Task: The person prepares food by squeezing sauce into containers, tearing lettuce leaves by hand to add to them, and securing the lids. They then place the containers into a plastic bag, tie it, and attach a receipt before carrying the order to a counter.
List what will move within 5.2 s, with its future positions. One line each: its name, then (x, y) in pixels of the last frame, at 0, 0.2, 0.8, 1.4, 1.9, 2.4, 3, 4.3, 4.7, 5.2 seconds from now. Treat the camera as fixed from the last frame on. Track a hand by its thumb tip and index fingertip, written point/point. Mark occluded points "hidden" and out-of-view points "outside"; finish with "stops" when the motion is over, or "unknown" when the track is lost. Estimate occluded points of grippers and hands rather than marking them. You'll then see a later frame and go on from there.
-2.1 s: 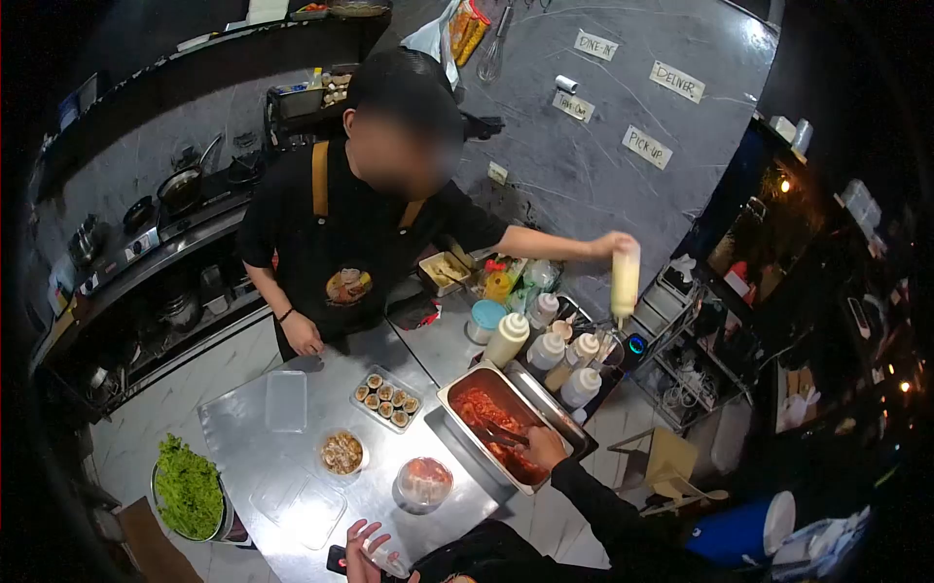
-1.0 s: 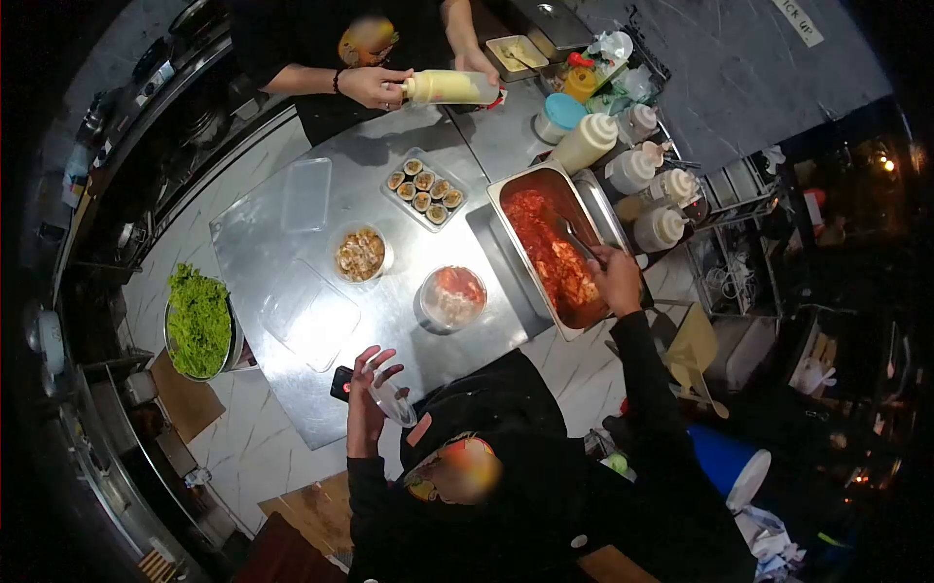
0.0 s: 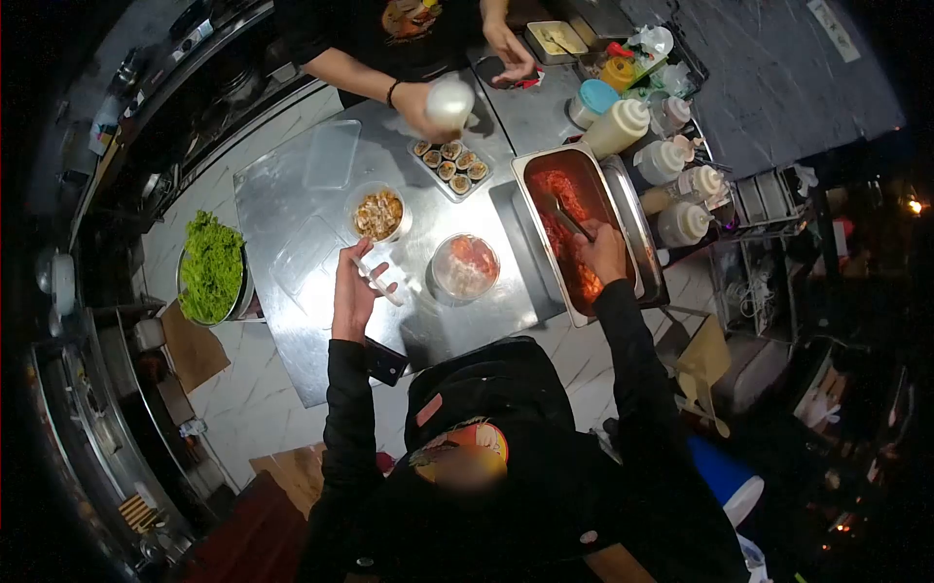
metal tongs: (569, 220) (583, 226) (614, 253) (610, 280) (460, 313) (417, 311) (420, 311) (424, 309) (600, 247) (570, 234)
round clear plastic lid: (382, 281) (393, 296) (425, 373) (403, 381) (374, 397) (363, 404) (355, 398) (360, 385) (350, 352) (380, 352)
round tub of meat and kimchi: (378, 216) (380, 226) (407, 291) stops
left hand: (353, 248)/(371, 241) (370, 258)/(383, 252) (406, 343)/(415, 323) (377, 353)/(388, 338) (337, 374)/(349, 359) (325, 387)/(336, 369) (317, 379)/(327, 363) (319, 360)/(339, 345) (331, 332)/(343, 321) (385, 329)/(366, 317)
right hand: (579, 236)/(586, 227) (597, 244)/(602, 235) (626, 276)/(630, 264) (633, 315)/(637, 299) (504, 334)/(503, 319) (454, 312)/(441, 297) (456, 305)/(449, 295) (454, 311)/(449, 297) (612, 281)/(626, 265) (630, 257)/(637, 236)

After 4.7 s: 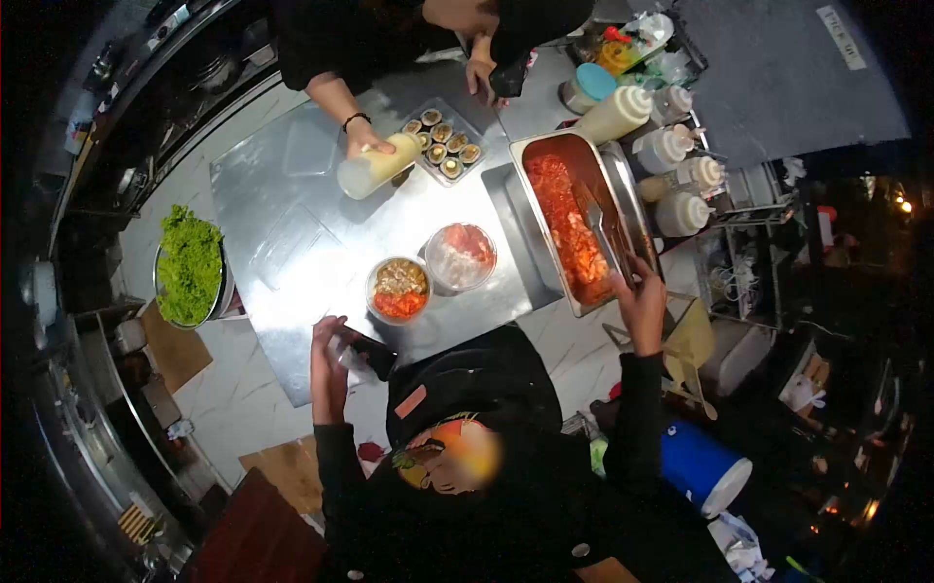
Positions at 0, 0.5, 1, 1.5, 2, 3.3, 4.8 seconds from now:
metal tongs: (604, 238) (572, 226) stops
round clear plastic lid: (341, 350) (373, 349) (324, 258) (324, 271) stops
round tub of meat and kimchi: (461, 258) (461, 258) (455, 253) (465, 281) (471, 301) (456, 309) (462, 293)
round clear plastic lid: (461, 255) (461, 255) (455, 252) (467, 279) (472, 297) (468, 300) (508, 291)
left hand: (322, 332)/(333, 318) (380, 326)/(357, 314) (348, 263)/(320, 239) (453, 367)/(446, 341) (474, 320)/(442, 282) (463, 320)/(439, 282) (465, 323)/(449, 307)
right hand: (615, 272)/(628, 256) (634, 248)/(640, 226) (473, 294)/(446, 249) (457, 318)/(432, 263) (454, 333)/(428, 281) (448, 331)/(430, 291) (511, 322)/(529, 277)

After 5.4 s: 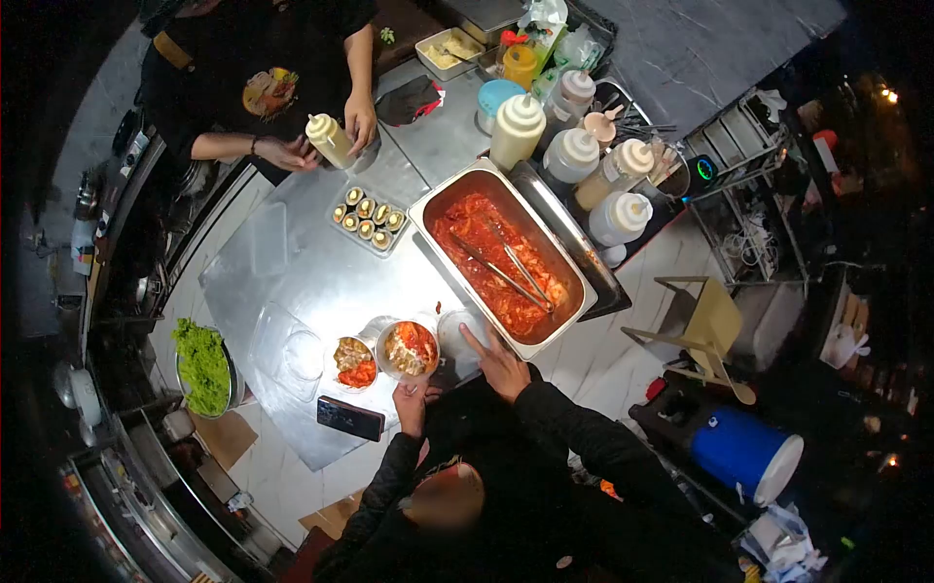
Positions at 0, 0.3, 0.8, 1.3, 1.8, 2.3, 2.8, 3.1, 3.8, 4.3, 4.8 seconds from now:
shaker jar with blue lid: (499, 105) (499, 105) (499, 105) (499, 105) (499, 105) (499, 105) (483, 111) (377, 68) (405, 457) (409, 355) (399, 361)
left hand: (424, 378)/(422, 372) (426, 379)/(429, 377) (412, 391)/(411, 386) (394, 412)/(399, 411) (390, 398)/(394, 397) (392, 429)/(392, 427) (380, 451)/(384, 449) (320, 407)/(321, 400) (360, 460)/(364, 411) (337, 445)/(347, 427) (319, 440)/(330, 431)
right hand: (488, 355)/(464, 328) (485, 368)/(467, 335) (541, 181)/(586, 130) (480, 154)/(544, 114) (656, 82)/(663, 52) (515, 99)/(479, 81) (512, 109)/(456, 82) (413, 72)/(314, 52) (389, 486)/(410, 417) (394, 378)/(394, 356) (379, 382)/(406, 354)

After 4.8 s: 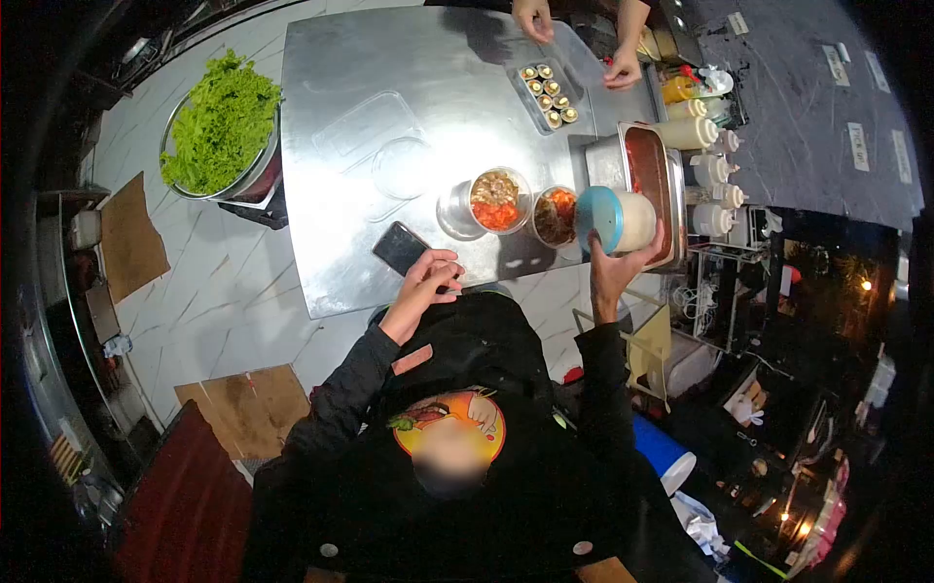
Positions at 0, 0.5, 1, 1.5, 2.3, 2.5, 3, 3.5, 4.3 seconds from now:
shaker jar with blue lid: (616, 220) (550, 176) (579, 173) (622, 164) (641, 99) stops
left hand: (452, 266)/(457, 261) (444, 249)/(452, 247) (432, 246)/(441, 244) (435, 236)/(443, 233) (528, 264)/(527, 268) (562, 285)/(557, 286) (541, 545)/(552, 545) outside (503, 548)/(494, 559)
right hand: (594, 227)/(659, 218) (532, 204)/(573, 168) (538, 197)/(585, 166) (630, 175)/(661, 163) (671, 118)/(691, 119) (654, 280)/(677, 264) (411, 501)/(408, 496) (409, 526)/(393, 534) (419, 492)/(393, 492)

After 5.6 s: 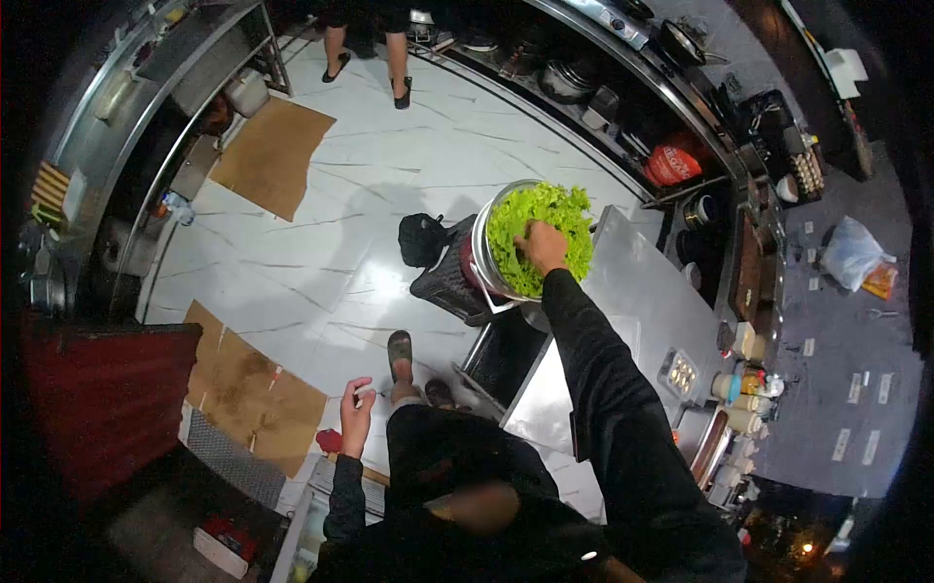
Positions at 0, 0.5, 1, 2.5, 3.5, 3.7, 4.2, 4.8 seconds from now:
green lettuce leaf: (531, 222) (533, 186) (554, 182) (573, 245) (588, 242) (660, 313) (689, 433) (702, 432)
left hand: (371, 393)/(369, 382) (444, 297)/(447, 296) (545, 225)/(535, 214) (521, 232)/(528, 224) (540, 242)/(543, 220) (595, 289)/(600, 265) (669, 418)/(673, 414) (663, 415)/(671, 410)
right hand: (517, 239)/(530, 235) (560, 215)/(559, 217) (552, 218)/(566, 198) (525, 240)/(535, 228) (544, 243)/(548, 233) (605, 302)/(610, 294) (667, 427)/(669, 425) (656, 430)/(669, 420)

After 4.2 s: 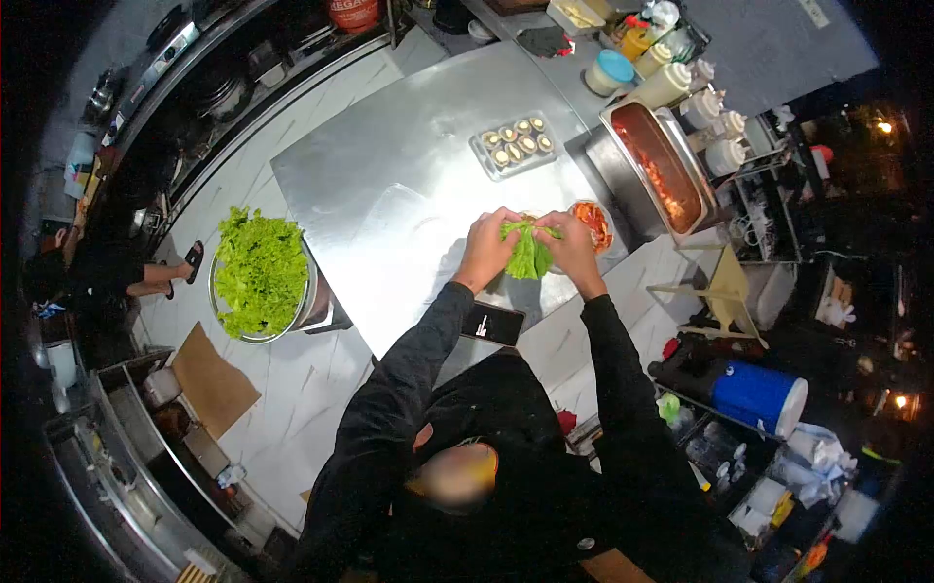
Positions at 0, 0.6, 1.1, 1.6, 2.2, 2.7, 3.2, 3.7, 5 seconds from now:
green lettuce leaf: hidden hidden hidden hidden (213, 294) (237, 296) (220, 319) (223, 326) (232, 308)
left hand: (515, 233)/(516, 221) (518, 227)/(524, 209) (272, 297)/(263, 290) (235, 300)/(233, 298) (217, 304)/(203, 294) (233, 303)/(218, 296) (225, 340)/(213, 329) (205, 339)/(213, 325) (222, 305)/(213, 297)
right hand: (537, 235)/(540, 227) (528, 253)/(529, 225) (434, 249)/(432, 233) (231, 263)/(227, 260) (204, 276)/(199, 269) (230, 283)/(231, 272) (210, 302)/(214, 289) (212, 315)/(216, 313) (228, 303)/(228, 293)

